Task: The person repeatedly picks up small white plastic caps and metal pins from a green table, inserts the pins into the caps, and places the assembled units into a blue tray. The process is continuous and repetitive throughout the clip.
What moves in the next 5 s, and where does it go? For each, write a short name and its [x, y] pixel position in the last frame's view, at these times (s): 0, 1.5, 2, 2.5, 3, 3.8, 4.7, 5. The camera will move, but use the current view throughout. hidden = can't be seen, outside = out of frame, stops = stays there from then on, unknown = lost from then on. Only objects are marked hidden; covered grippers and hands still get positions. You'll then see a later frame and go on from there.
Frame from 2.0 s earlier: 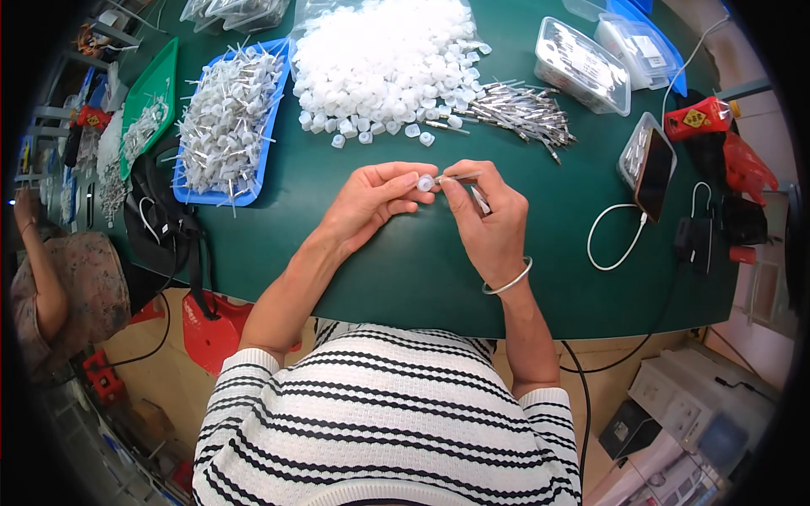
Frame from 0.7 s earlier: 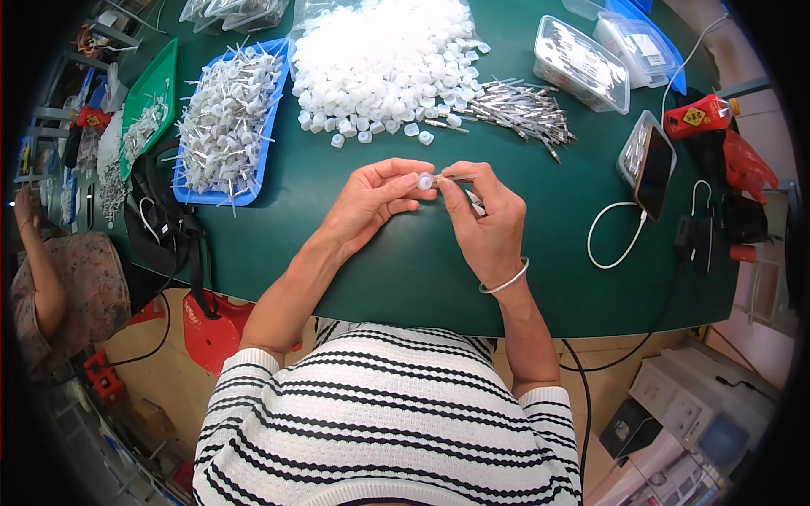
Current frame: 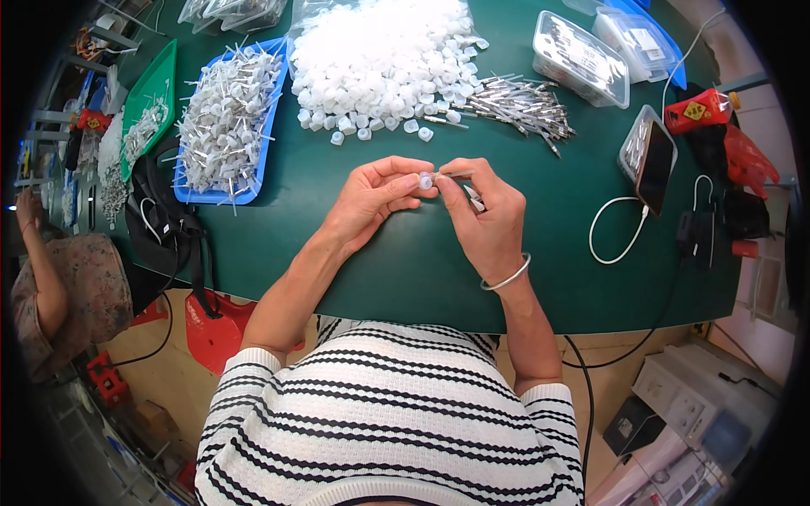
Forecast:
small bunch of metal pins: [473, 199] [479, 194] [473, 197] [475, 198] [474, 201] [479, 198] [489, 192] [489, 193]

